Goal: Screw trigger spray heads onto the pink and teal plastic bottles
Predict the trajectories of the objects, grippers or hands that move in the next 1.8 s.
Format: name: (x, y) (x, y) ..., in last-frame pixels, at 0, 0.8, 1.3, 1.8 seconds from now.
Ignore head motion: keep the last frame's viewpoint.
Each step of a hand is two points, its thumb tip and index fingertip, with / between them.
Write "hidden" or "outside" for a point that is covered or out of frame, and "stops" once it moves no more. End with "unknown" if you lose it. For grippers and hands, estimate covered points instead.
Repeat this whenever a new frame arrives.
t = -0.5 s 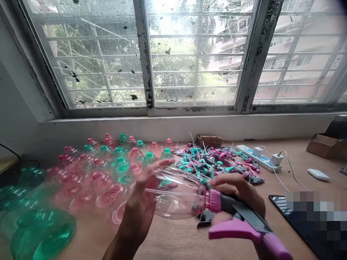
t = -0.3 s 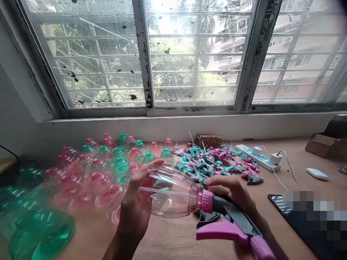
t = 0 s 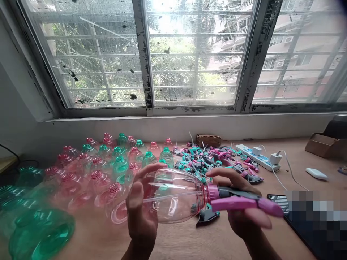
clear pink plastic bottle: (173, 195) (181, 196) (180, 202) (182, 205)
pink and grey trigger spray head: (239, 198) (247, 209) (242, 189) (228, 182)
left hand: (138, 179)/(159, 169) (157, 170)/(172, 166) (146, 199)/(163, 177) (159, 227)/(162, 191)
right hand: (245, 211)/(206, 180) (236, 213)/(213, 183) (259, 190)/(207, 180) (244, 166)/(209, 179)

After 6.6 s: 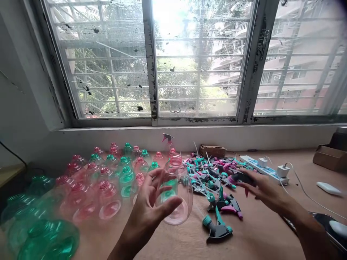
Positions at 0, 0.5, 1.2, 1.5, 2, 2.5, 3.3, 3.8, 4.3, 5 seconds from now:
clear pink plastic bottle: (175, 192) (164, 196) (180, 198) (180, 192) (184, 190) (185, 186) (181, 184) (182, 183) (183, 181) (185, 177)
pink and grey trigger spray head: hidden hidden (231, 196) (229, 199) (241, 201) (241, 197) (231, 200) (236, 197) (236, 190) (237, 192)
left hand: (177, 195)/(166, 169) (175, 216)/(171, 178) (188, 223)/(179, 175) (187, 207)/(170, 165) (168, 190)/(163, 166) (174, 211)/(156, 165) (169, 186)/(164, 167) (173, 207)/(159, 164) (169, 200)/(161, 165) (175, 199)/(159, 161)

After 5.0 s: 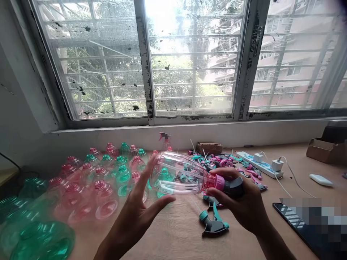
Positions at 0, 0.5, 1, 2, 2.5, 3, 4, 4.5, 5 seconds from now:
pink and grey trigger spray head: (229, 186) (234, 185) (233, 185) (233, 182) (235, 181) (235, 180) (230, 186) (230, 186) (236, 183)
left hand: (169, 195)/(153, 159) (168, 196)/(153, 159) (164, 191)/(154, 160) (165, 188)/(160, 161) (165, 184)/(161, 168) (166, 183)/(163, 168) (162, 180)/(165, 173) (164, 182)/(165, 172) (170, 188)/(167, 169)
right hand: (208, 190)/(211, 179) (212, 189)/(215, 177) (211, 191)/(213, 178) (211, 187)/(214, 176) (213, 186)/(216, 174) (214, 186)/(216, 174) (209, 190)/(212, 178) (210, 192)/(213, 177) (214, 189)/(217, 174)

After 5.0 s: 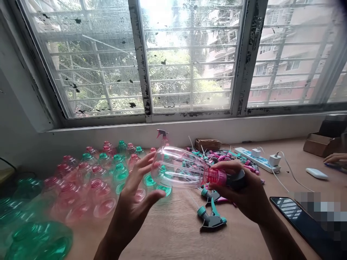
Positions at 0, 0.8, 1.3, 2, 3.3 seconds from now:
left hand: (164, 186)/(162, 167) (159, 176)/(162, 164) (160, 177)/(158, 165) (160, 183)/(155, 162) (162, 187)/(155, 162)

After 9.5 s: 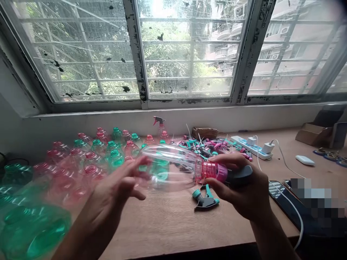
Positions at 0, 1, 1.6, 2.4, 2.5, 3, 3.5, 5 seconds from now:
clear pink plastic bottle: (168, 168) (168, 174) (166, 163) (167, 170) (167, 170) (168, 165) (165, 162) (168, 157)
pink and grey trigger spray head: (233, 175) (228, 170) (226, 174) (232, 182) (232, 178) (234, 179) (228, 178) (225, 168)
right hand: (204, 180)/(211, 165) (203, 177)/(205, 163) (202, 178)/(206, 165) (204, 183)/(210, 169) (205, 182)/(210, 167) (206, 180)/(211, 167) (202, 180)/(207, 167) (201, 172)/(206, 159)

